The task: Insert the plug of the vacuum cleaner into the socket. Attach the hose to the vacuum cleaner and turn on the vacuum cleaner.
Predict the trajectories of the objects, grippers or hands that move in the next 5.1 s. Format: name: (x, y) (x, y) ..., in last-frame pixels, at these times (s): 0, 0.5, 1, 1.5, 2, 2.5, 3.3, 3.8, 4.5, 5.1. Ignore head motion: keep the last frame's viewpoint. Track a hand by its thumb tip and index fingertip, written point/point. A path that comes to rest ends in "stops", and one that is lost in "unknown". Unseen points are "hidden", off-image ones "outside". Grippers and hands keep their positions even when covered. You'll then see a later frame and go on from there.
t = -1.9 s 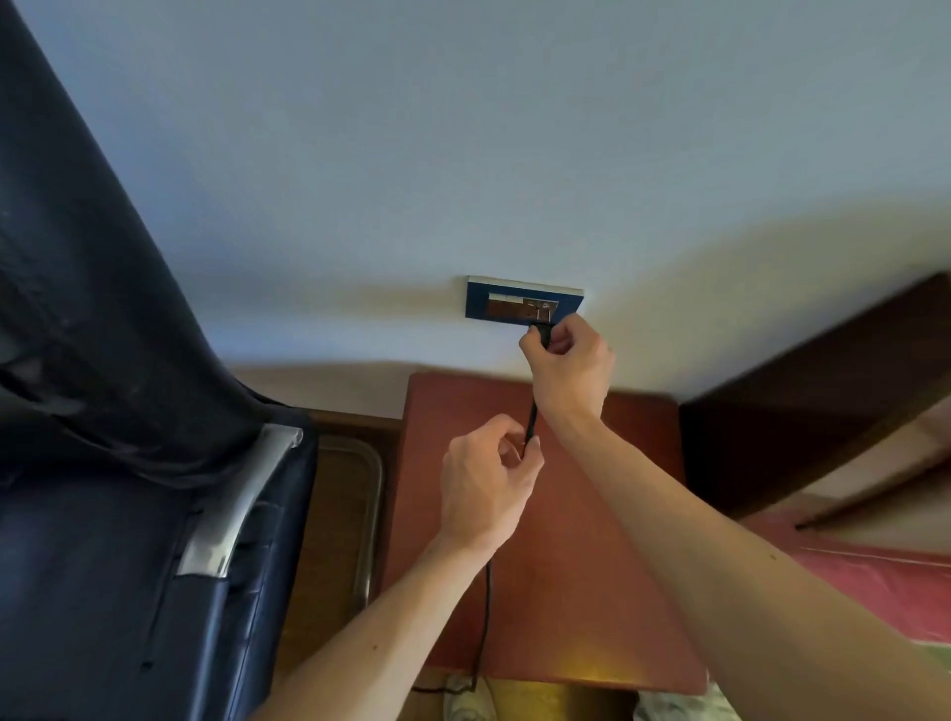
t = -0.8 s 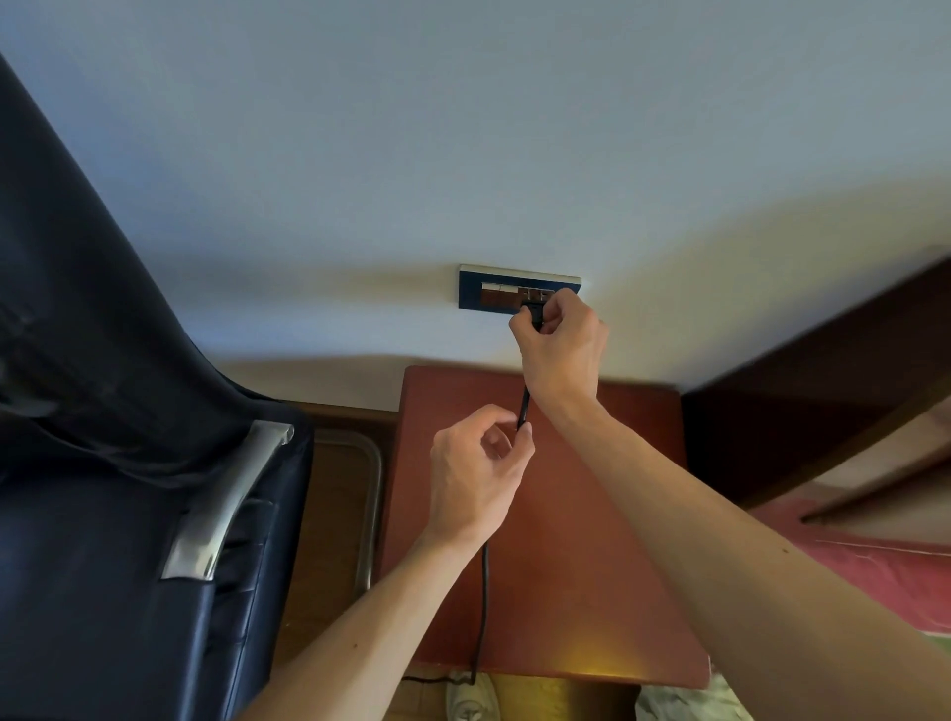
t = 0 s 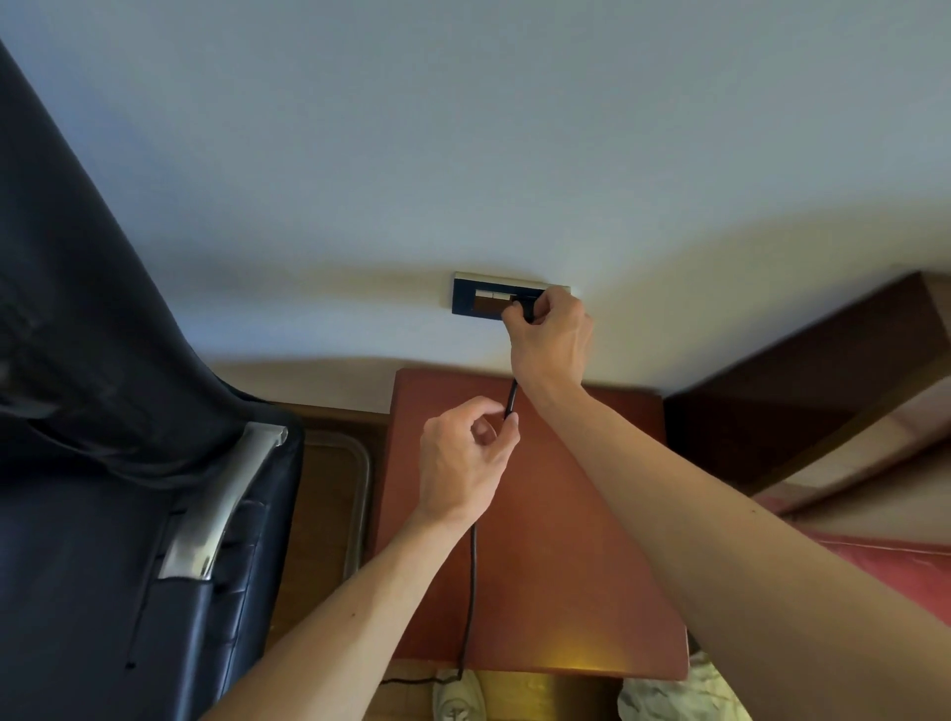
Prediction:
left hand: (517, 410)/(508, 407) (443, 463)/(408, 411) outside/(257, 652) unknown
right hand: (519, 306)/(531, 324) (514, 439)/(538, 384) outside/(555, 611) unknown

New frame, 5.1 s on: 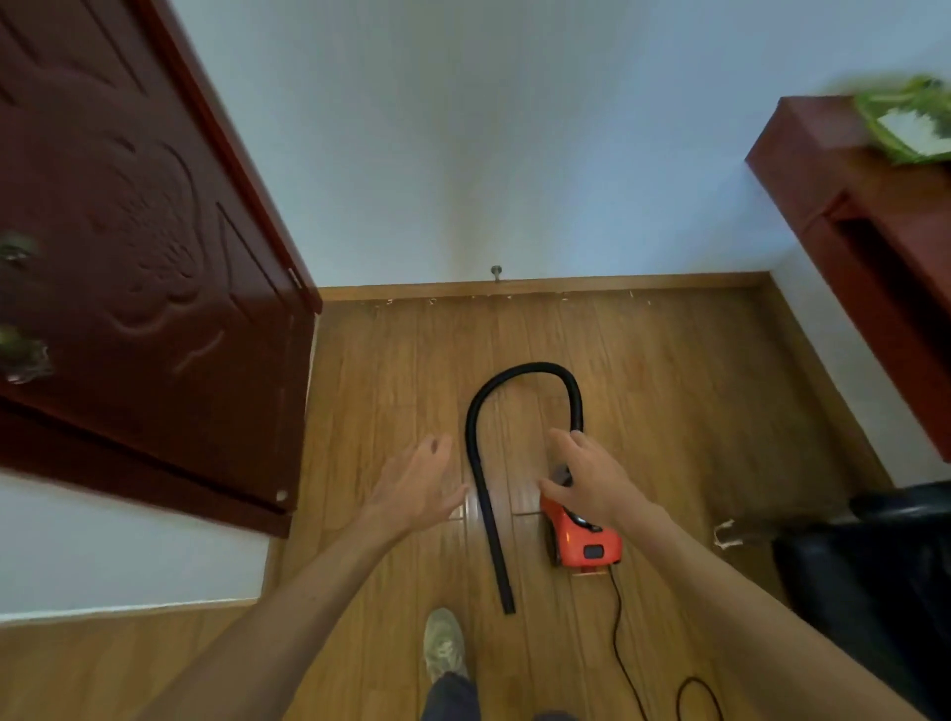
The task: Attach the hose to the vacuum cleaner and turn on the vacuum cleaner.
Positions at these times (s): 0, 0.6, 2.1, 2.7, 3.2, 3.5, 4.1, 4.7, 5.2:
black vacuum hose with wand: (493, 543) (493, 543) (493, 543) (493, 543) (484, 542) (481, 539) (551, 552) (658, 420) (560, 320)
left hand: (470, 478)/(451, 448) (511, 447)/(501, 420) (539, 471)/(559, 467) (488, 477)/(505, 478) (473, 482)/(486, 485) (476, 479)/(489, 485) (519, 468)/(529, 471) (569, 406)/(572, 402) (534, 347)/(532, 349)
right hand: (537, 478)/(548, 438) (562, 467)/(579, 436) (534, 541)/(525, 548) (505, 538)/(494, 539) (500, 535)/(485, 545) (501, 536)/(486, 542) (571, 522)/(566, 527) (625, 383)/(637, 388) (535, 343)/(534, 342)

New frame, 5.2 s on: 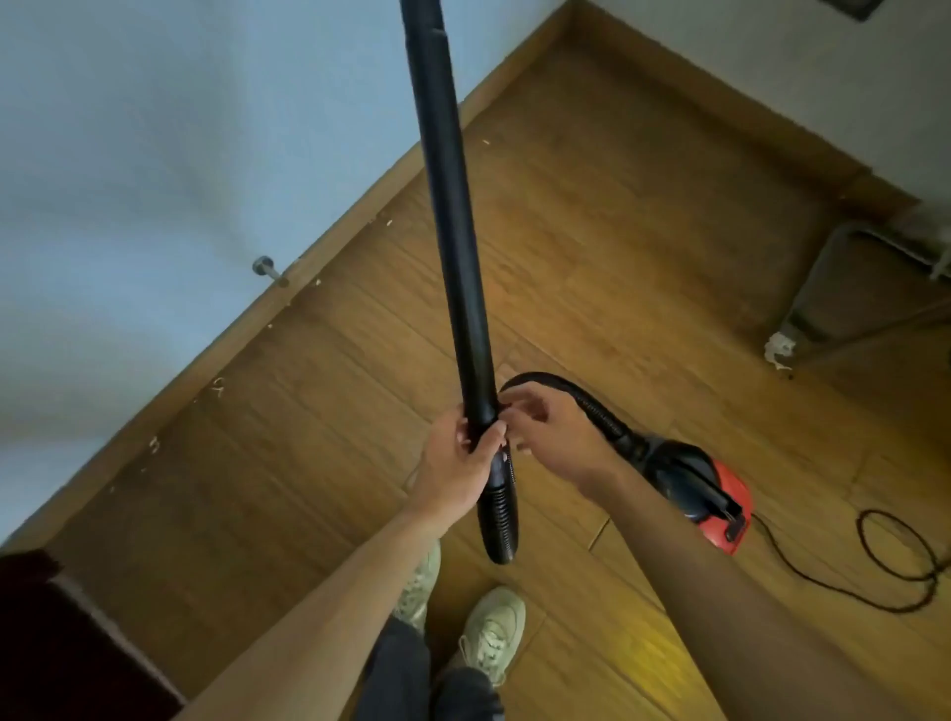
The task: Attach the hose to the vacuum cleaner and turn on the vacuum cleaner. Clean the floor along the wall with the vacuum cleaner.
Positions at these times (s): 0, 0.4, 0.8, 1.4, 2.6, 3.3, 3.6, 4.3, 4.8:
black vacuum hose with wand: (465, 297) (282, 392) (268, 417) (418, 414) (628, 457) (639, 451) (630, 449) (595, 421) (530, 420)
left hand: (508, 422)/(501, 421) (386, 455)/(384, 449) (395, 466)/(374, 459) (520, 478)/(505, 482) (692, 529)/(670, 530) (685, 526)/(666, 527) (679, 525)/(662, 526) (659, 512)/(641, 509) (610, 506)/(595, 503)
right hand: (502, 411)/(492, 403) (422, 533)/(422, 510) (414, 513)/(402, 504) (533, 518)/(532, 501) (699, 530)/(720, 524) (684, 525)/(734, 517) (676, 524)/(737, 517) (634, 489)/(631, 482) (544, 473)/(550, 455)

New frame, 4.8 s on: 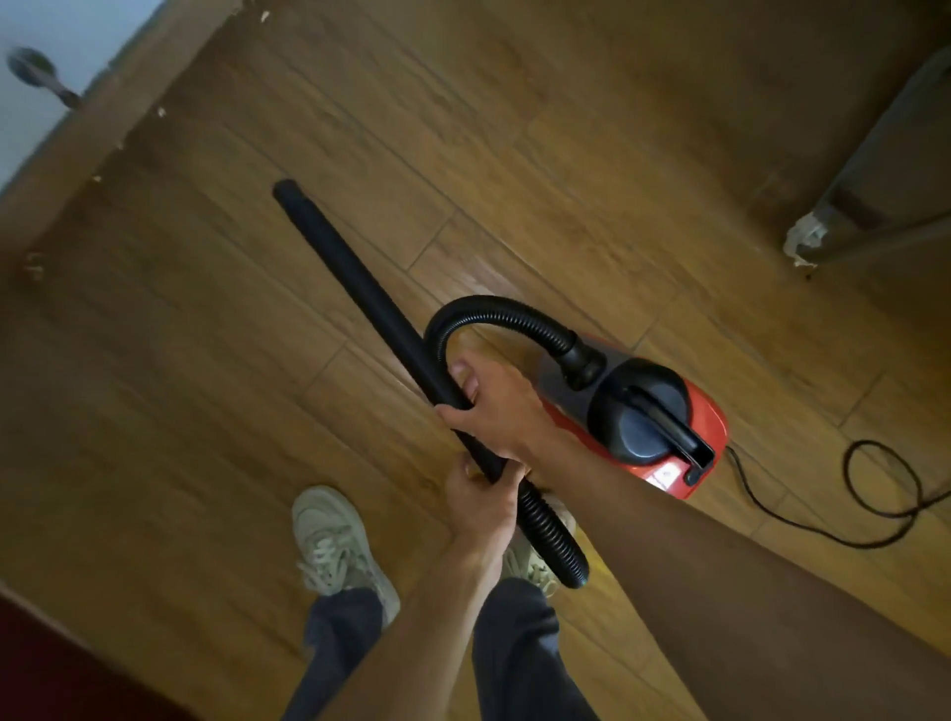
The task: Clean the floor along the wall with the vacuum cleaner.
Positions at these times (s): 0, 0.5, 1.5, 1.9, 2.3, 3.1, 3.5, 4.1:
black vacuum hose with wand: (398, 333) (281, 327) outside outside outside outside outside (20, 360)
left hand: (528, 457)/(507, 453) (382, 443)/(344, 430) (107, 451)/(74, 455) (109, 437)/(84, 447) (66, 445)/(47, 456) (26, 453)/(5, 465) (45, 443)/(26, 451) (96, 409)/(76, 412)
right hand: (437, 407)/(452, 382) (307, 382)/(326, 350) (56, 421)/(51, 395) (55, 429)/(54, 401) (23, 444)/(23, 420) outside (7, 431)/(10, 406) (64, 385)/(68, 361)

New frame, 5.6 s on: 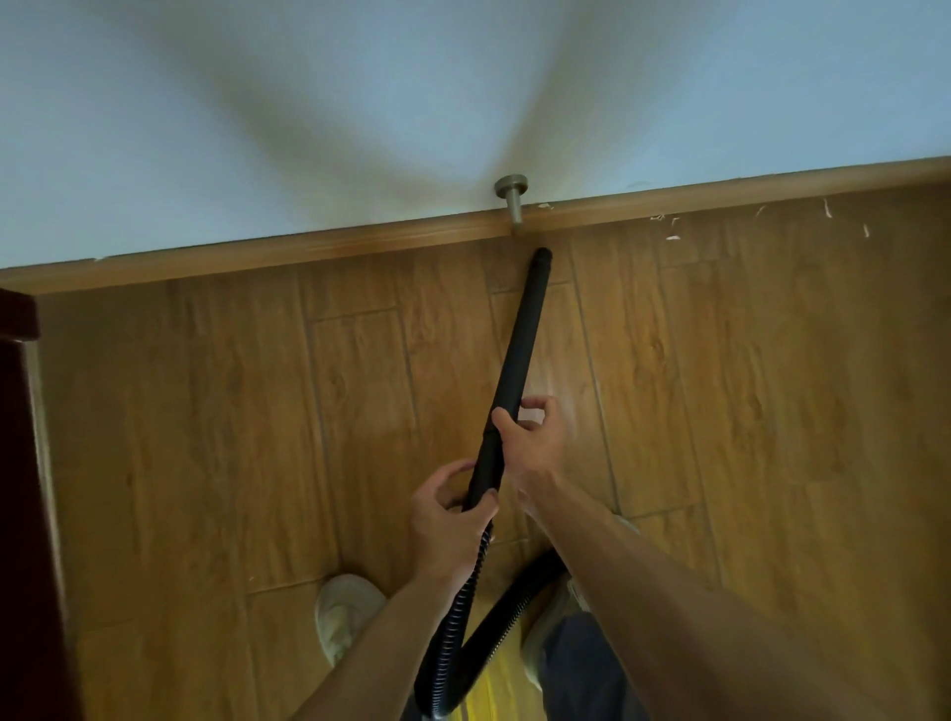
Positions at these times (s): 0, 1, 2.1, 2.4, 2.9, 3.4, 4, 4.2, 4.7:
black vacuum hose with wand: (514, 372) (569, 357) (756, 315) (790, 315) (752, 260) (826, 266) (868, 243) (890, 251) (907, 257)
left hand: (498, 493)/(486, 466) (554, 490)/(544, 449) (733, 410)/(737, 380) (756, 404)/(762, 374) (716, 336)/(711, 311) (803, 335)/(795, 309) (843, 304)/(831, 284) (860, 308)/(849, 290) (872, 304)/(864, 284)
right hand: (495, 412)/(517, 408) (544, 400)/(563, 397) (709, 348)/(729, 355) (737, 343)/(757, 351) (704, 286)/(720, 300) (773, 281)/(798, 291) (817, 260)/(831, 275) (840, 270)/(852, 286) (856, 273)/(866, 290)

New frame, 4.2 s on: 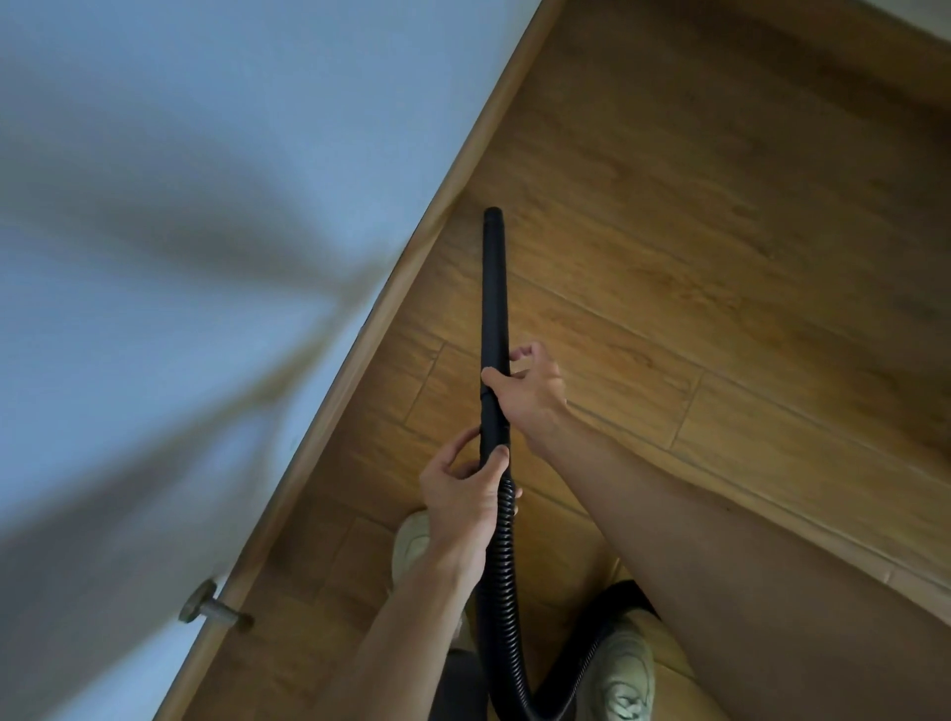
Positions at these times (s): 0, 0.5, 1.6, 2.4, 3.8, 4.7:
black vacuum hose with wand: (495, 334) (512, 320) (611, 222) (585, 165) (603, 200) (507, 272)
left hand: (512, 446)/(494, 427) (517, 427)/(499, 406) (617, 309)/(604, 291) (596, 247)/(583, 239) (624, 274)/(604, 267) (521, 369)/(500, 358)
right hand: (486, 370)/(511, 358) (499, 355)/(524, 346) (595, 253)/(613, 249) (571, 191)/(588, 186) (587, 228)/(603, 232) (495, 303)/(518, 294)

